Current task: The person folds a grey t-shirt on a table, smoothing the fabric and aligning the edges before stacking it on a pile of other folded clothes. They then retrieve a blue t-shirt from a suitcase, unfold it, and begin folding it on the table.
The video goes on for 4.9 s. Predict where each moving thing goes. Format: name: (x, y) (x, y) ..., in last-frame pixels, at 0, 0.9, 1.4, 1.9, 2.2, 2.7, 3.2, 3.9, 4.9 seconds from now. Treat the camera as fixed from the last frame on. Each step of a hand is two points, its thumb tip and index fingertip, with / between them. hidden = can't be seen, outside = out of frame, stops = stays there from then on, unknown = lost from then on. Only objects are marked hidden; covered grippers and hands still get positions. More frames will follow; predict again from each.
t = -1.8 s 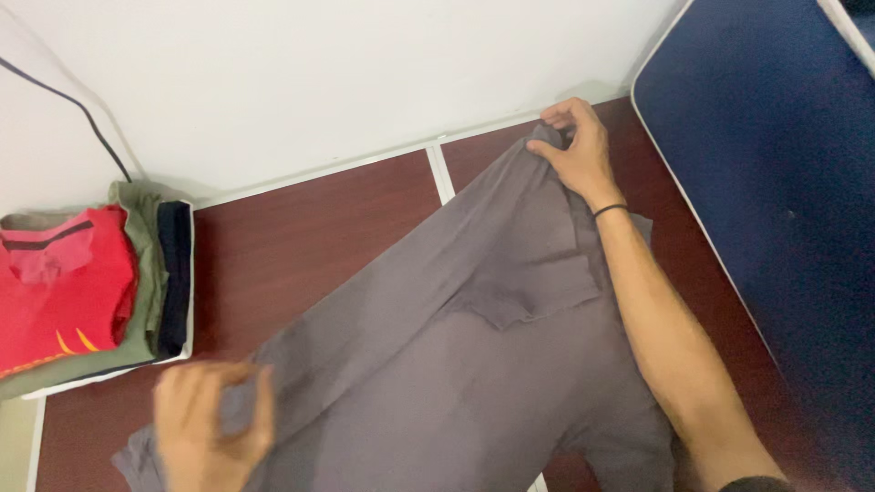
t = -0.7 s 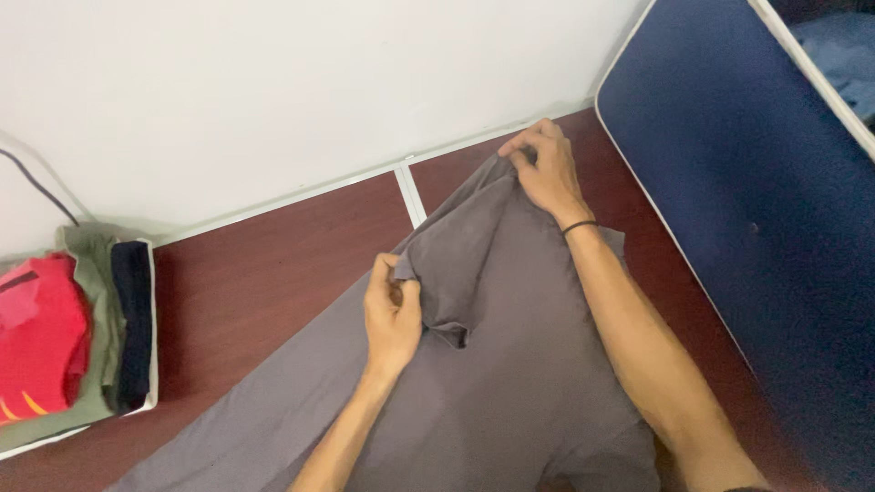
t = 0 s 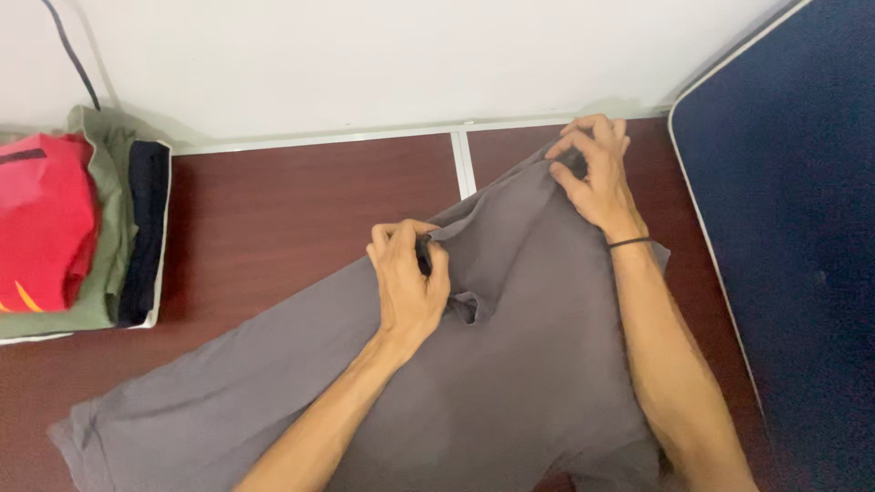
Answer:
grey t-shirt: (437, 362) (411, 371) (422, 372) (441, 357) (444, 354) (449, 352) (442, 353) (428, 360) (424, 372)
left hand: (436, 245)/(436, 231) (431, 235)/(424, 212) (437, 246)/(441, 217) (511, 301)/(491, 226) (506, 319)/(488, 227) (502, 289)/(472, 221) (504, 297)/(466, 217) (504, 295)/(462, 217) (430, 319)/(390, 243)
right hand: (552, 172)/(553, 161) (486, 339)/(508, 336) (486, 255)/(514, 228) (559, 161)/(566, 154) (554, 144)/(552, 147) (558, 145)/(576, 130) (514, 167)/(550, 116) (469, 216)/(485, 152) (482, 194)/(523, 136)

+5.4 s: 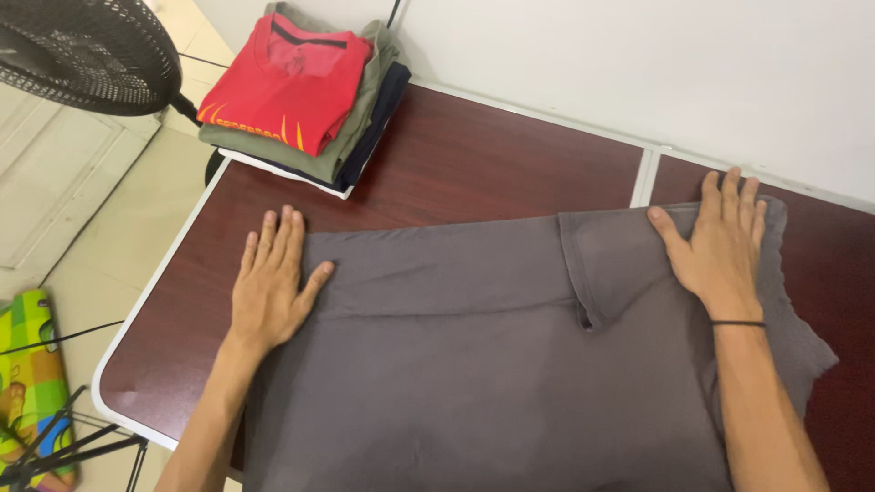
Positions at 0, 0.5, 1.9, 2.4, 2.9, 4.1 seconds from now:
grey t-shirt: (520, 353) (557, 356) (585, 352) (582, 390) (544, 383) (508, 357)
left hand: (330, 266)/(292, 211) (385, 275)/(375, 228) (458, 198)/(435, 136) (405, 284)/(380, 221) (318, 310)/(287, 252) (581, 312)/(577, 240)
right hand: (652, 212)/(715, 176) (737, 235)/(813, 205) (796, 262)/outside (767, 277)/(844, 250) (672, 254)/(739, 215) (628, 208)/(682, 165)

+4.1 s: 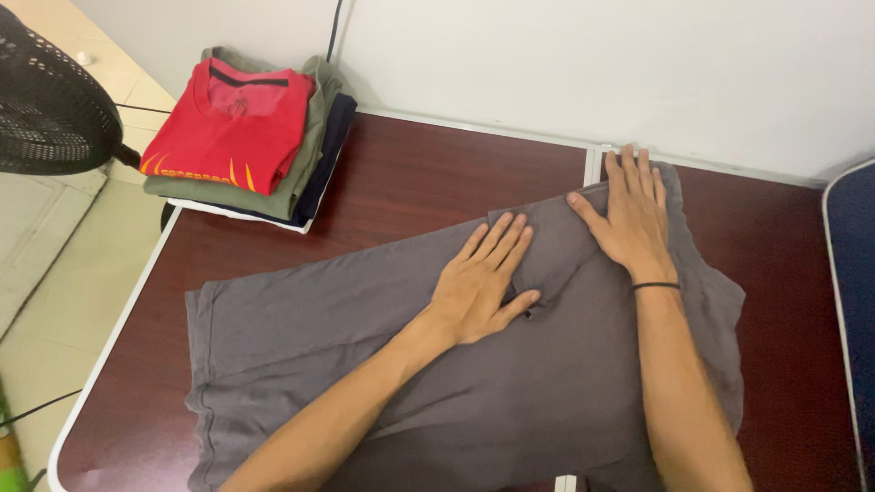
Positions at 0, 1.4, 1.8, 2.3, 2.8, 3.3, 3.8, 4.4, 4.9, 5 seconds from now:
grey t-shirt: (479, 348) (491, 356) (489, 342) (461, 333) (461, 333) (462, 351) (434, 319) (449, 304) (438, 299) (450, 295)
left hand: (537, 295)/(525, 228) (302, 330)/(248, 288) (299, 274)/(227, 240) (305, 392)/(293, 359) (303, 425)/(297, 406) (280, 433)/(280, 431) (212, 335)/(215, 340) (223, 314)/(199, 340) (231, 327)/(205, 339) (229, 326)/(203, 341)
right hand: (571, 196)/(614, 152) (576, 195)/(624, 154) (581, 188)/(642, 148) (697, 244)/(725, 220) outside/(669, 479) (757, 475)/(733, 436) (668, 267)/(653, 239) (570, 194)/(582, 196) (676, 270)/(700, 264) (691, 278)/(710, 278)

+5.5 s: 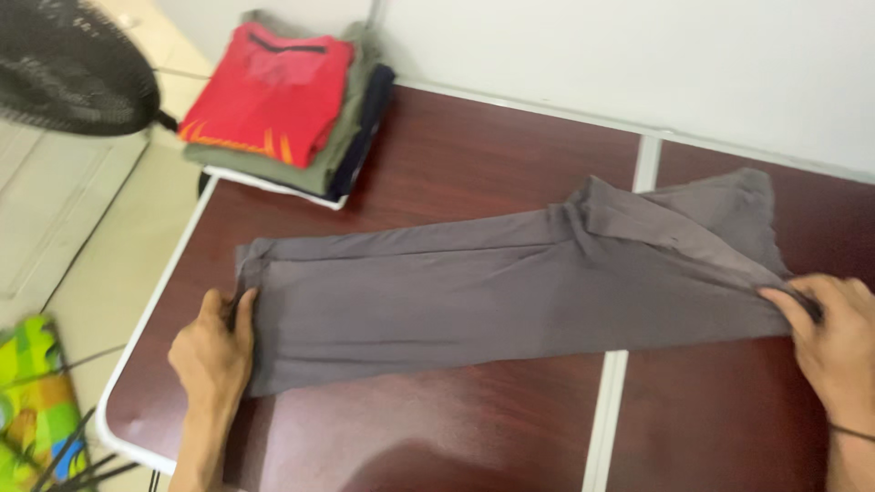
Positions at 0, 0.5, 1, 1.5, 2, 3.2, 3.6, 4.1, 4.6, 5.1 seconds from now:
grey t-shirt: (513, 287) (516, 285) (519, 291) (525, 293) (507, 294) (513, 299) (503, 309) (494, 307) (501, 302) (514, 288)
left hand: (250, 292)/(229, 308) (287, 295)/(252, 281) (386, 332)/(344, 261) (281, 297)/(232, 249) (644, 253)/(656, 197) (611, 388)/(608, 367) (621, 268)/(626, 258) (581, 265)/(588, 243) (580, 255)/(582, 244) (640, 323)/(647, 247)
right hand: (774, 298)/(797, 306) (646, 319)/(664, 281) (527, 350)/(540, 272) (526, 349)/(541, 274) (605, 327)/(617, 287) (808, 345)/(790, 328) (792, 301)/(791, 329) (639, 282)/(650, 265) (641, 255)/(656, 256) (650, 244)/(676, 204)

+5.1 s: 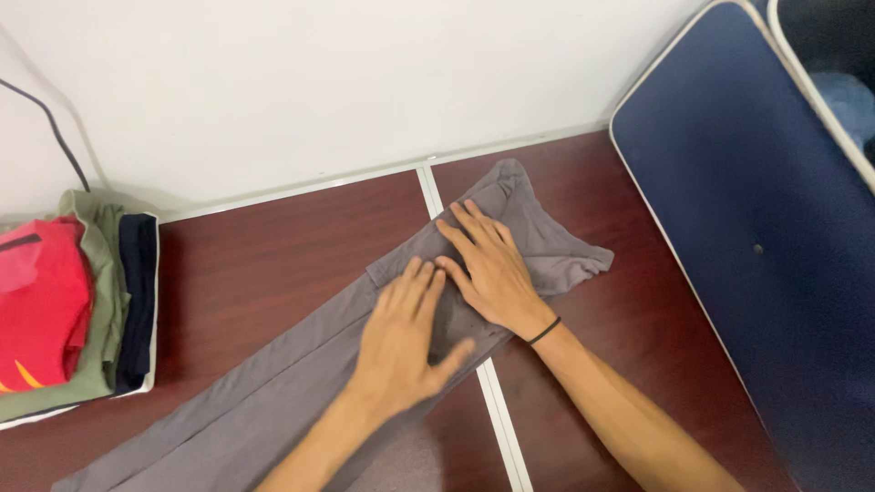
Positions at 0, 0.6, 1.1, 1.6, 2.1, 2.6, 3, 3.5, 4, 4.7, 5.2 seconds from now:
grey t-shirt: (362, 355) (345, 373) (354, 363) (343, 372) (343, 367) (343, 380) (359, 373) (360, 374) (378, 351) (371, 366) (434, 333)
left hand: (462, 336)/(434, 271) (488, 365)/(437, 275) (490, 367)/(432, 273) (485, 375)/(414, 269) (486, 382)/(416, 268) (461, 384)/(388, 285) (292, 452)/(212, 397) outside outside outside/(35, 483) (349, 338)/(317, 293)
right hand: (442, 261)/(444, 220) (463, 289)/(465, 228) (494, 266)/(502, 209) (431, 323)/(427, 248) (514, 256)/(527, 200) (393, 341)/(391, 265) (388, 344)/(381, 276) (385, 341)/(383, 273) (385, 340)/(381, 272) (389, 346)/(386, 276) (408, 437)/(406, 370)

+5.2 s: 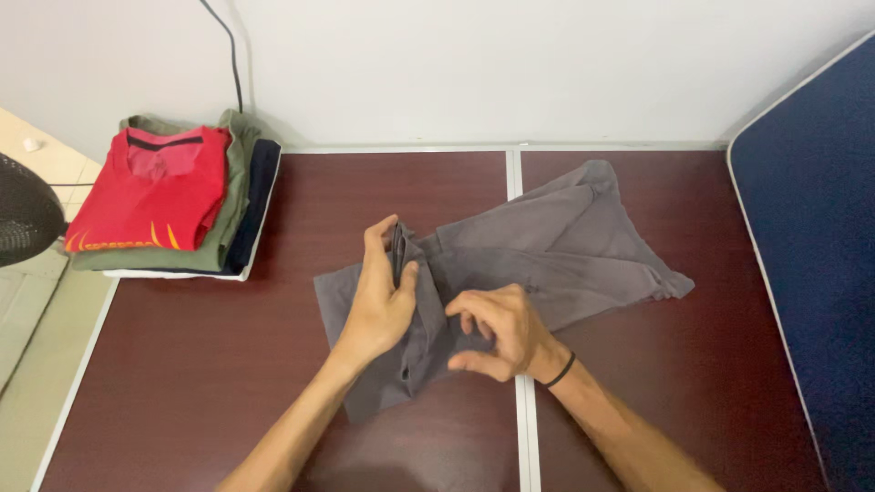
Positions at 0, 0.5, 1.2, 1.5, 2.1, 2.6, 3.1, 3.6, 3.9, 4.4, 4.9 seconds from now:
left hand: (410, 265)/(392, 219) (434, 261)/(404, 219) (443, 371)/(438, 332) (446, 381)/(450, 352) (359, 273)/(347, 257) (343, 262)/(339, 268) (347, 266)/(338, 275) (343, 264)/(335, 274) (343, 262)/(333, 262) (462, 223)/(458, 212) (453, 220)/(448, 210)
right hand: (442, 360)/(453, 305) (436, 353)/(463, 290) (492, 344)/(466, 305) (514, 344)/(490, 326) (435, 237)/(434, 200) (435, 211)/(440, 210) (435, 216)/(461, 224) (433, 207)/(461, 216) (462, 175)/(465, 186) (471, 280)/(489, 266) (479, 265)/(479, 246)

